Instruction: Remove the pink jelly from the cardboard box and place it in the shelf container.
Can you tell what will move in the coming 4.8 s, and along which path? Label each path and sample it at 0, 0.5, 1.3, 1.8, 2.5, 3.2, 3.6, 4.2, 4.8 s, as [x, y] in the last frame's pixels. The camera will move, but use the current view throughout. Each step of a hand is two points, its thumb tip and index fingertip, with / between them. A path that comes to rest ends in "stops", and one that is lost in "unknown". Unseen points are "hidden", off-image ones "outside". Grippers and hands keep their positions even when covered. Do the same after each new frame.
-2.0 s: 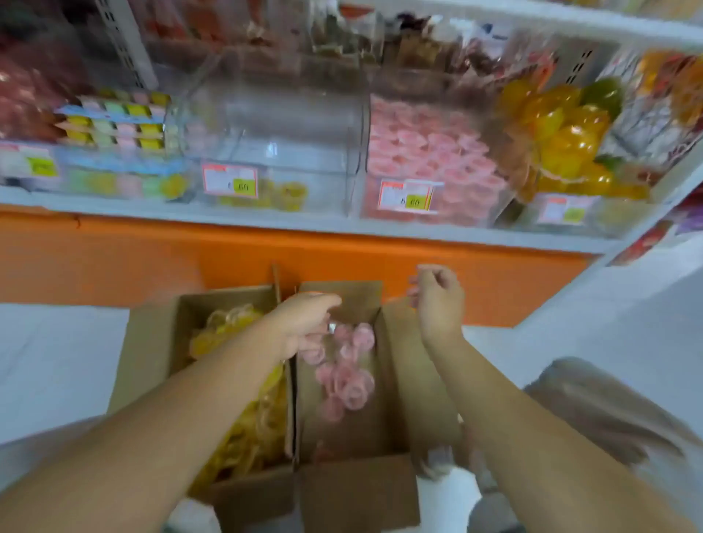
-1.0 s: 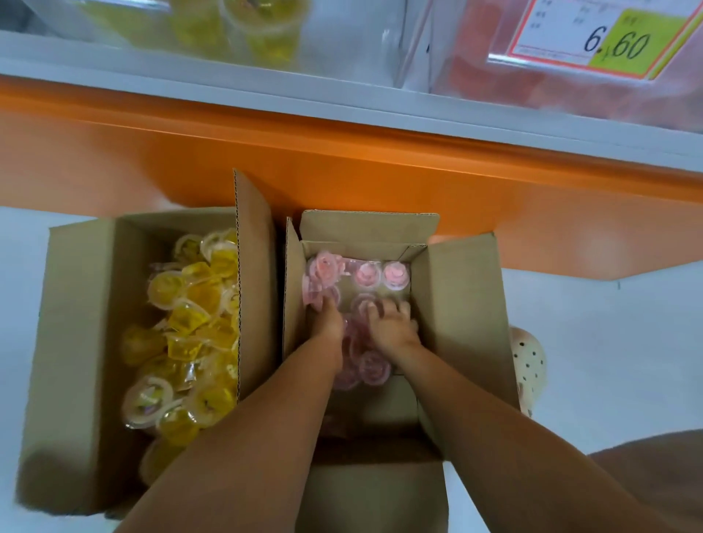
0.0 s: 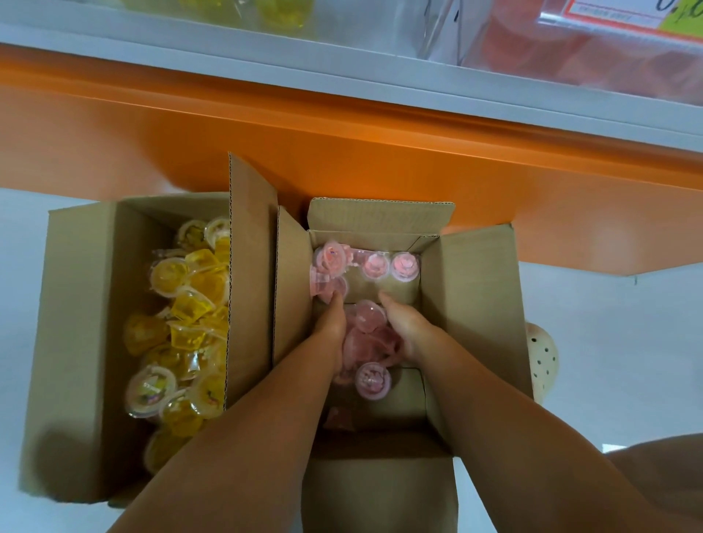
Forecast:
bunch of pink jelly cups: [368, 335] [366, 339] [367, 340] [385, 300] [546, 211] hidden hidden hidden outside
left hand: [343, 287]/[366, 323] [344, 283]/[363, 313] [351, 280]/[372, 318] [366, 251]/[390, 285] [514, 118]/[466, 94] unknown
right hand: [381, 290]/[366, 315] [374, 299]/[360, 320] [374, 291]/[349, 322] [406, 239]/[373, 279] unknown

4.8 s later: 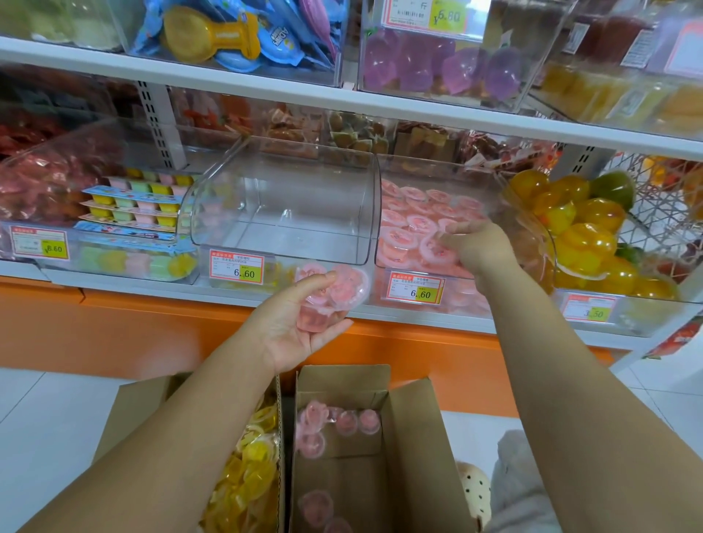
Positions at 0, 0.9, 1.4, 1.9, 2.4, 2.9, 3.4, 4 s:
bunch of pink jelly cups: [330, 295] [328, 294] [358, 271] [349, 273] [369, 285] [378, 293] [405, 300] [384, 312]
left hand: [341, 280]/[329, 276] [339, 280]/[327, 275] [372, 259]/[357, 243] [371, 260]/[356, 249] [386, 259]/[389, 263] [389, 262]/[401, 276] [411, 254]/[430, 276] [400, 280]/[410, 271]
right hand: [435, 237]/[441, 233] [406, 239]/[391, 233] [387, 245]/[390, 261] [485, 240]/[483, 237] [483, 252]/[478, 242] [478, 265]/[469, 242] [433, 251]/[433, 260] [525, 259]/[525, 267]

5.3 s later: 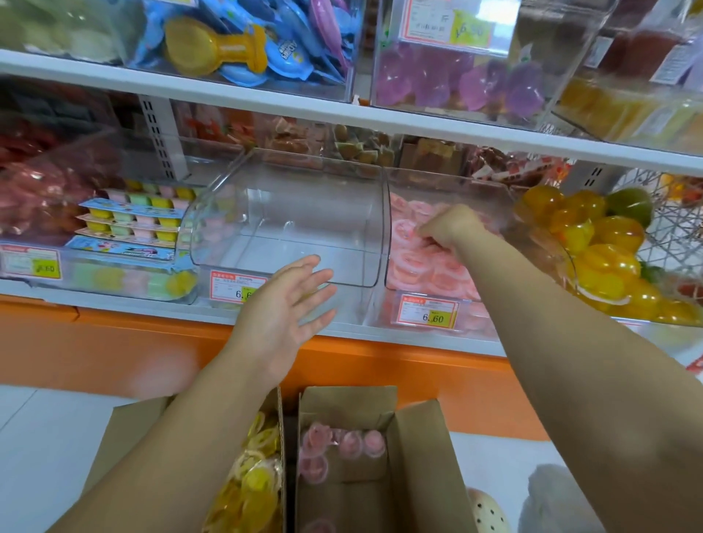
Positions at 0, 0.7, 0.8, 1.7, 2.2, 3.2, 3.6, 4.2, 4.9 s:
bunch of pink jelly cups: [319, 528] [319, 528] [319, 528] [319, 528] outside [342, 511] [341, 511] [348, 506] [359, 502]
left hand: [307, 267]/[321, 256] [327, 325]/[334, 322] [331, 347]/[337, 347] outside [312, 528]/outside [313, 493]/[334, 532] [308, 499]/[335, 515] [309, 499]/[334, 523] [330, 487]/[356, 512]
right hand: [418, 236]/[423, 241] [470, 208]/[453, 211] [520, 251]/[492, 247] [370, 525]/outside [357, 521]/outside [329, 491]/[322, 506] [347, 507]/[325, 526] [355, 498]/[335, 523] [364, 496]/[338, 526]

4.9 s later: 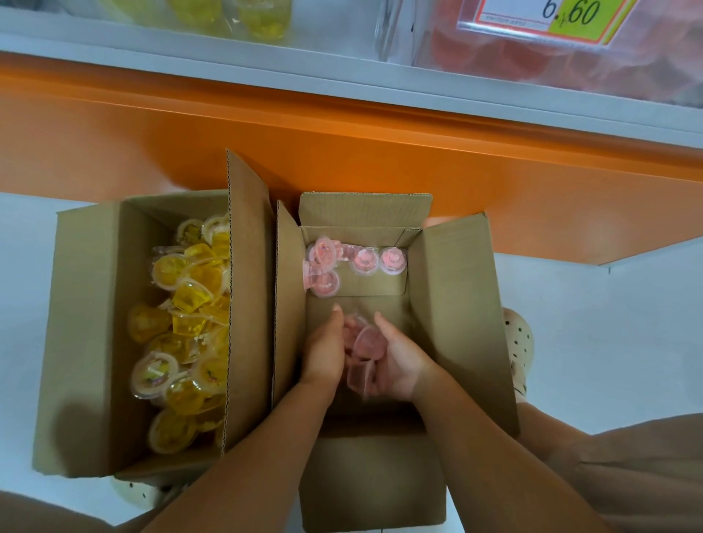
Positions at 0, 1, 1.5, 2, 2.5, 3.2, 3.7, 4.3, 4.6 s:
bunch of pink jelly cups: [364, 354] [403, 349] [408, 344] [398, 326] [464, 272] [428, 129] hidden outside outside
left hand: [337, 306]/[366, 330] [344, 306]/[342, 313] [349, 299]/[359, 302] [367, 254]/[397, 273] [365, 215]/[391, 221] outside/[468, 18] outside outside outside
right hand: [377, 314]/[347, 338] [396, 318]/[390, 322] [402, 313]/[396, 317] [392, 293]/[377, 290] [567, 167]/[518, 211] [435, 58]/outside unknown

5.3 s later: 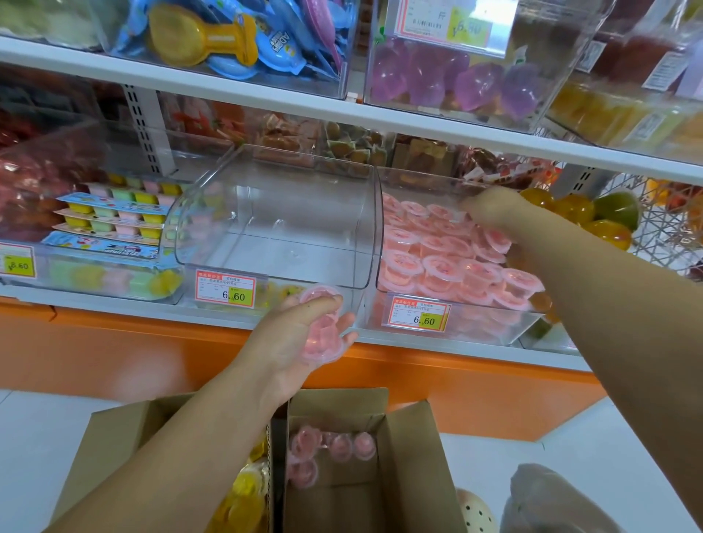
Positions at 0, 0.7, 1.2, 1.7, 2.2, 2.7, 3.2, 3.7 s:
bunch of pink jelly cups: [320, 326] [323, 326] [357, 327] [352, 344] [347, 342] [346, 343] [377, 280] hidden
left hand: [345, 300]/[337, 289] [347, 301]/[340, 291] [349, 284]/[384, 297] [362, 289]/[377, 293] [359, 290]/[369, 295] [360, 290]/[373, 292] [358, 280]/[383, 275] [329, 276]/[346, 274]
right hand: [469, 212]/[464, 214] [465, 237]/[455, 236] [392, 279]/[382, 282] [507, 244]/[500, 243] [517, 254]/[515, 257] [519, 247]/[510, 248] [375, 293]/[365, 264] [411, 211]/[414, 225]

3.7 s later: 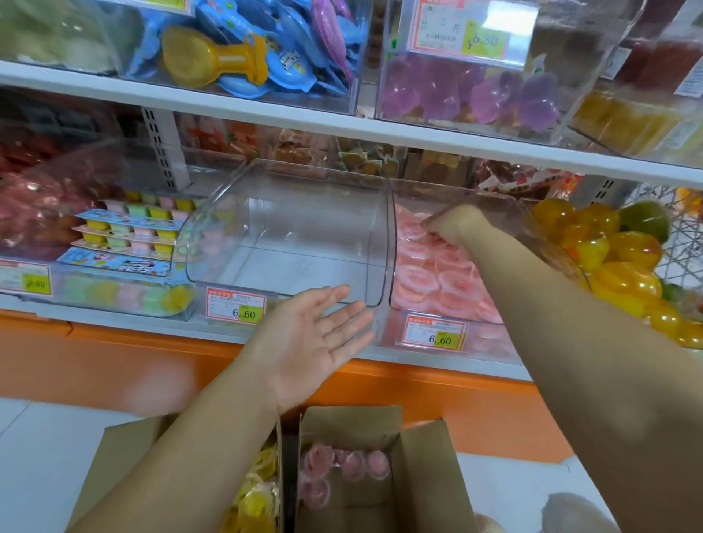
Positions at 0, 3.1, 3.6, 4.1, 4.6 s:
bunch of pink jelly cups: [337, 468] [332, 471] [326, 479] [319, 504] outside
left hand: [340, 295]/[358, 292] [313, 458]/[321, 476] [327, 465]/[335, 482] [313, 500]/[334, 512] [310, 505]/[335, 524]
right hand: [425, 224]/[429, 238] [352, 478]/[350, 482] [353, 450]/[341, 456] [304, 496]/[308, 455] [323, 495]/[322, 480]

